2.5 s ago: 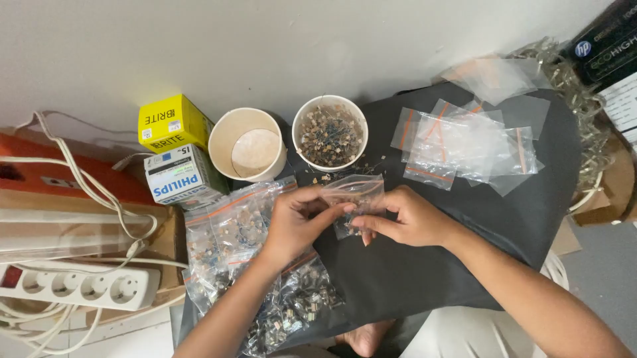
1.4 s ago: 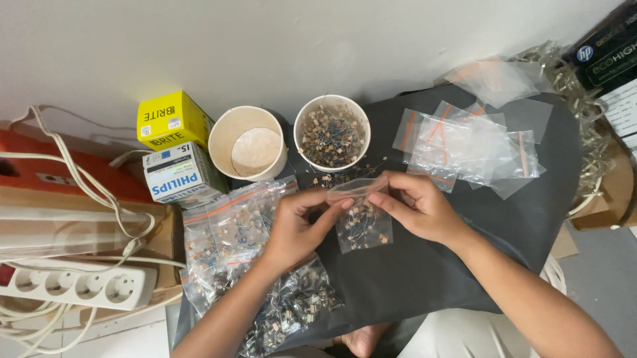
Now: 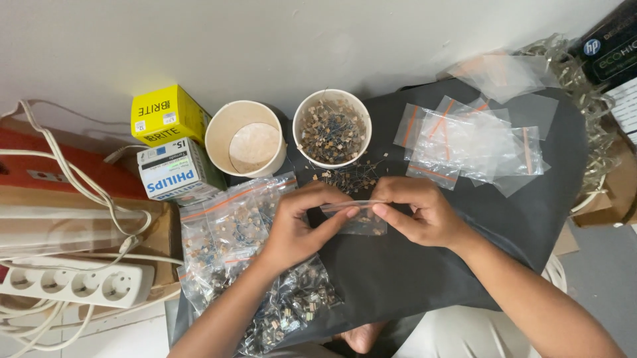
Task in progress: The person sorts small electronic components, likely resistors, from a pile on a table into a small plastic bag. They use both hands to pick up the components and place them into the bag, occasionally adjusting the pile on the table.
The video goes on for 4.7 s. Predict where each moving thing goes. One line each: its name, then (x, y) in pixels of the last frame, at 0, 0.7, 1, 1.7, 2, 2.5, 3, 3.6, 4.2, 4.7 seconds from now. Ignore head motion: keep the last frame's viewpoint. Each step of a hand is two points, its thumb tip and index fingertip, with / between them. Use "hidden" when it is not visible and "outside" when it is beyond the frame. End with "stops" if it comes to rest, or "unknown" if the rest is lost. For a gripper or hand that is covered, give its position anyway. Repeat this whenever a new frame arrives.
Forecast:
small zip bag of components: (358, 216) (357, 215) (356, 216) (358, 216) (360, 215) (357, 223) (351, 227) (365, 222) (358, 217) (352, 212)
left hand: (353, 212)/(358, 205) (356, 213)/(360, 212) (356, 214)/(359, 211) (353, 213)/(355, 212) (353, 214)/(354, 213) (355, 220)/(359, 221) (350, 224)/(350, 224) (343, 215)/(347, 214) (335, 197)/(338, 191) (349, 203)/(334, 205)
right hand: (371, 202)/(372, 218) (365, 209)/(362, 208) (365, 207)/(360, 208) (369, 208)/(369, 208) (375, 204)/(375, 204) (363, 214)/(364, 219) (362, 216)/(369, 232) (375, 207)/(386, 223) (352, 227)/(348, 225) (349, 232)/(340, 215)

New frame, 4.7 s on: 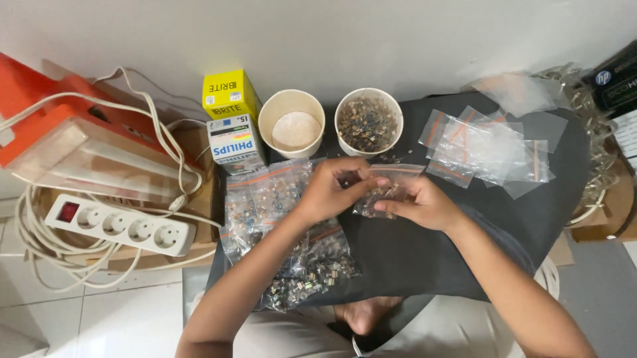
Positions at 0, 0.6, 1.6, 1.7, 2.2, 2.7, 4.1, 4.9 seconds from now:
small zip bag of components: (384, 191) (307, 225) (267, 198) (266, 195) (275, 195) (281, 195) (287, 182) (287, 182)
left hand: (384, 181)/(371, 182) (301, 223)/(300, 228) (284, 226)/(278, 195) (284, 224)/(277, 193) (287, 224)/(282, 193) (289, 229)/(286, 196) (406, 222)/(404, 189) (393, 208)/(391, 174)
right hand: (378, 209)/(371, 194) (326, 225)/(323, 226) (281, 244)/(287, 202) (280, 242)/(287, 200) (282, 244)/(289, 200) (322, 249)/(321, 209) (403, 242)/(406, 206) (401, 256)/(397, 219)

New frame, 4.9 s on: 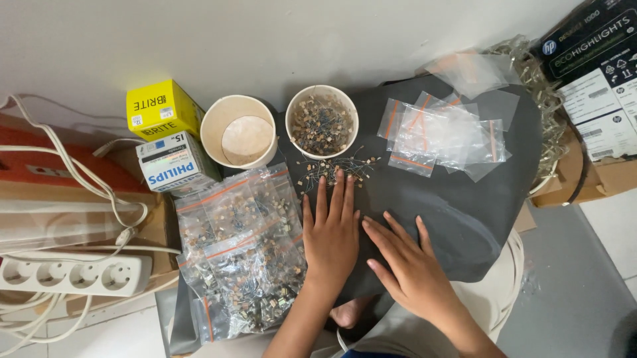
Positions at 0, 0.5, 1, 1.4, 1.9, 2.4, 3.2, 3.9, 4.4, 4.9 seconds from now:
pile of loose electronic components: (336, 171) (340, 169) (340, 173) (340, 173) (348, 173) (350, 176) stops
left hand: (358, 210)/(351, 177) (349, 215)/(353, 178) (344, 217)/(352, 178) (320, 223)/(344, 189) (305, 200)/(336, 170) (306, 200)/(337, 175) (306, 203)/(339, 179) (307, 204)/(337, 185) stops
right hand: (370, 261)/(361, 225) (375, 174)/(377, 169) (388, 226)/(388, 217) (379, 225)/(367, 209) (364, 217)/(354, 194) (362, 222)/(356, 203) (384, 240)/(375, 227) (378, 244)/(374, 237) (371, 255)/(366, 252) (366, 228)/(361, 213)

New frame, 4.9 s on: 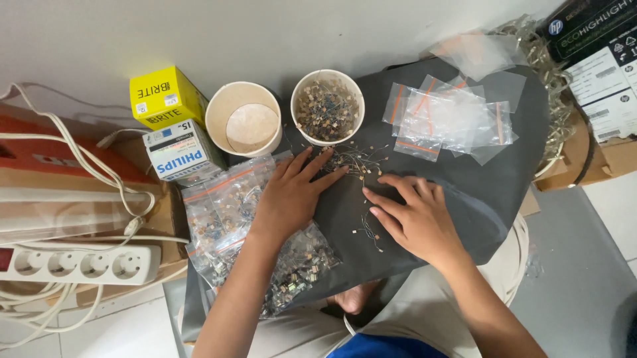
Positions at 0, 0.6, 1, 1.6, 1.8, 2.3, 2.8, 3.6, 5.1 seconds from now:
right hand: (374, 211)/(368, 198) (382, 234)/(384, 234) (382, 219)/(370, 204) (409, 202)/(401, 183) (412, 211)/(420, 175) (369, 217)/(359, 183) (390, 237)/(371, 211) (402, 221)/(406, 215) (385, 216)/(383, 208)

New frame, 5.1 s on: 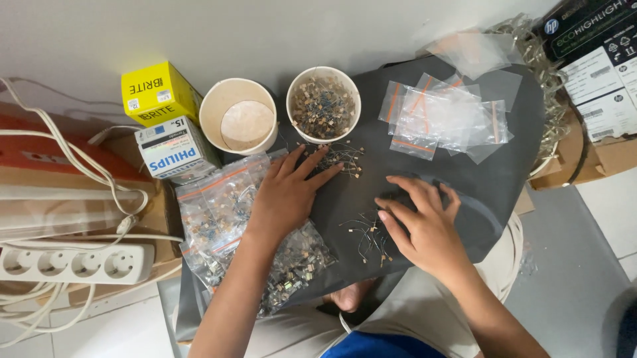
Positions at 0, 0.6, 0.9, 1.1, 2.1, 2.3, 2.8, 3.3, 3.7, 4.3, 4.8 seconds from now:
right hand: (381, 215)/(379, 208) (373, 209)/(368, 201) (380, 225)/(380, 226) (383, 198)/(373, 180) (391, 190)/(370, 162) (382, 174)/(353, 148) (407, 217)/(398, 196) (384, 204)/(360, 179) (386, 218)/(368, 196) (390, 201)/(364, 169) (401, 212)/(385, 187)

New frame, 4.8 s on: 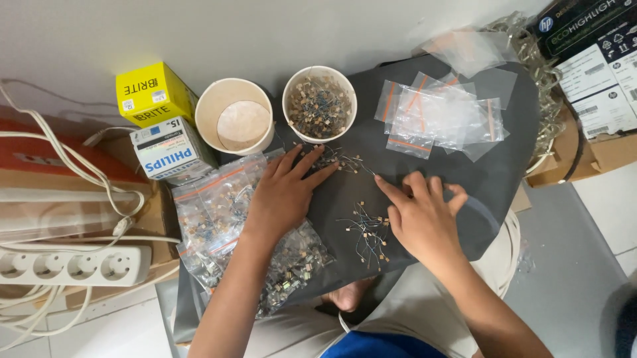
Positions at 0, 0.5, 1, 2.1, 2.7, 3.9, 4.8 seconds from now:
pile of loose electronic components: (339, 160) (337, 159) (336, 160) (342, 166) (353, 174) (346, 172) (331, 157)
left hand: (307, 189)/(334, 167) (306, 188)/(334, 167) (309, 184)/(337, 166) (308, 185)/(331, 160) (320, 197)/(351, 174) (342, 206)/(349, 182) (333, 191)/(345, 168)
right hand: (398, 211)/(382, 186) (395, 219)/(376, 210) (382, 211)/(363, 185) (391, 209)/(375, 180) (401, 215)/(392, 188) (410, 214)/(398, 189) (365, 198)/(350, 173)

